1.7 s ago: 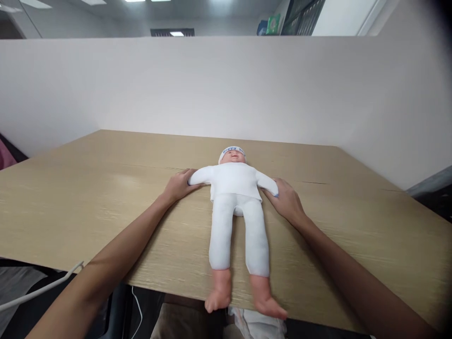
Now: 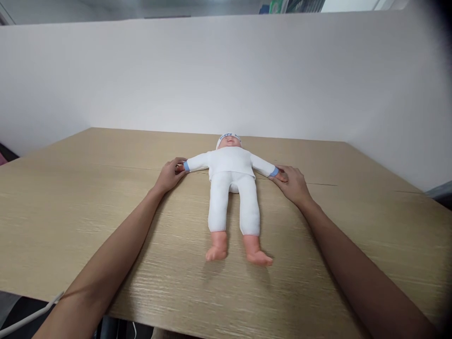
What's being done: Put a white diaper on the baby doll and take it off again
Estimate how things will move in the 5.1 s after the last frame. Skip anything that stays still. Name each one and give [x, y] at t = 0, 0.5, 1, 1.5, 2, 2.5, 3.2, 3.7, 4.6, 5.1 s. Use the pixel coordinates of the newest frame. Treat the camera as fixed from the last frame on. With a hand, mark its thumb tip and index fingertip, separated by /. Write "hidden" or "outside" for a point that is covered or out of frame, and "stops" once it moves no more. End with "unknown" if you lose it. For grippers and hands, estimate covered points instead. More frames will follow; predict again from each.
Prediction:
baby doll in white outfit: [232, 173] [229, 173] [229, 173] [229, 173] [229, 173] [229, 173] [229, 173] [229, 173] [228, 164] [225, 158]
white diaper: outside outside outside outside outside outside outside [234, 338] [237, 308] [233, 253]
left hand: [188, 170]/[187, 161] [185, 173]/[186, 162] outside outside unknown
right hand: [271, 175]/[273, 168] [276, 190]/[275, 168] outside outside outside outside [219, 312]/[218, 270] [218, 311]/[217, 269] [216, 247]/[219, 221] unknown

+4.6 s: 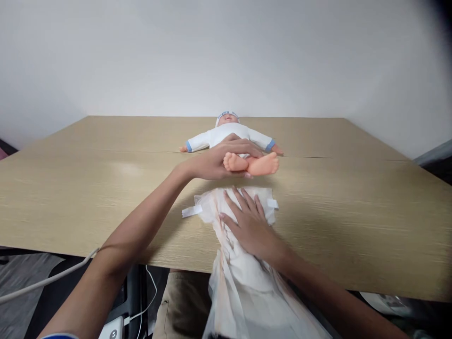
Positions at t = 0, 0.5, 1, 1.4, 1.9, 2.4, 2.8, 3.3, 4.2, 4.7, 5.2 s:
baby doll in white outfit: [230, 137] [226, 133] [229, 145] [230, 149] stops
white diaper: [242, 259] [237, 219] [234, 194] [233, 190] [233, 188] [234, 189] [233, 187] stops
left hand: [253, 176]/[264, 165] [252, 158]/[256, 142] [243, 182]/[254, 176] [237, 210]/[249, 206] [237, 209]/[249, 205] [238, 211]/[249, 205] [238, 211]/[249, 205] [238, 209]/[249, 205] [237, 209]/[250, 204] [233, 209]/[249, 199] [211, 204]/[220, 199]

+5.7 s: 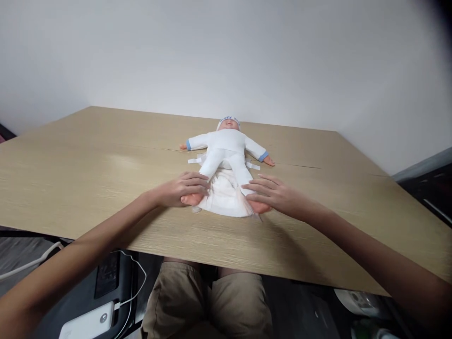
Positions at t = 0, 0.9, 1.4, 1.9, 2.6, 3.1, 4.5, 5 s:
baby doll in white outfit: [226, 153] [228, 152] [228, 152] [226, 165] stops
white diaper: [225, 188] [226, 179] [229, 152] [226, 165] [229, 175] [229, 175] [223, 175] [221, 165]
left hand: [198, 200]/[211, 196] [214, 183]/[213, 183] [224, 133]/[219, 140] [217, 144]/[211, 158] [250, 162]/[246, 158] [248, 173]/[246, 159] [197, 172]/[188, 173] [211, 145]/[202, 157]
right hand: [258, 197]/[245, 200] [246, 185]/[240, 184] [242, 141]/[240, 145] unknown

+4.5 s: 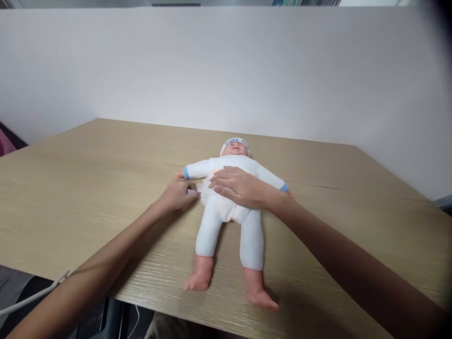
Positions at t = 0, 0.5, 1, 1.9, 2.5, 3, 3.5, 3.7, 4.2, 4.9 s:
left hand: [200, 192]/[190, 193] [217, 164]/[206, 177] [221, 165]/[220, 171] [230, 227]/[228, 229] [230, 215]/[219, 211] [229, 218]/[215, 215] [228, 220]/[213, 207] [225, 221]/[210, 203] [225, 221]/[211, 204] [224, 206]/[215, 212]
right hand: [215, 188]/[211, 192] [229, 161]/[223, 174] [224, 171]/[235, 179] [235, 236]/[237, 241] [236, 221]/[246, 228] [236, 224]/[244, 228] [241, 217]/[256, 213] [241, 219]/[253, 220] [240, 220]/[246, 224] [241, 217]/[244, 212]

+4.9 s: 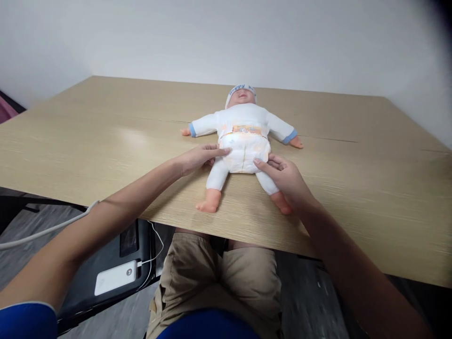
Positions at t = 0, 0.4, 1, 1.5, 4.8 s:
baby doll in white outfit: [244, 139] [244, 139] [244, 139] [244, 139] outside
white diaper: [244, 150] [243, 150] [244, 149] [246, 148] outside
right hand: [252, 158]/[254, 158] [254, 157]/[260, 162] [258, 157]/[271, 166] [264, 164]/[266, 166] [220, 300]/[225, 312]

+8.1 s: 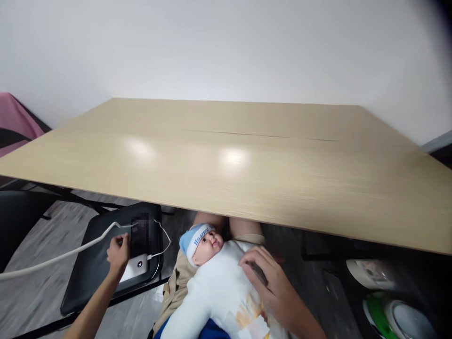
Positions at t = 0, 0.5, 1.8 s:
baby doll in white outfit: [227, 294] [242, 295] [245, 304]
white diaper: [254, 322] [267, 323] [289, 334]
left hand: [131, 230]/[129, 239] [241, 330]/[250, 307] outside/[280, 319]
right hand: [245, 263]/[242, 271] [269, 284]/[262, 279] unknown

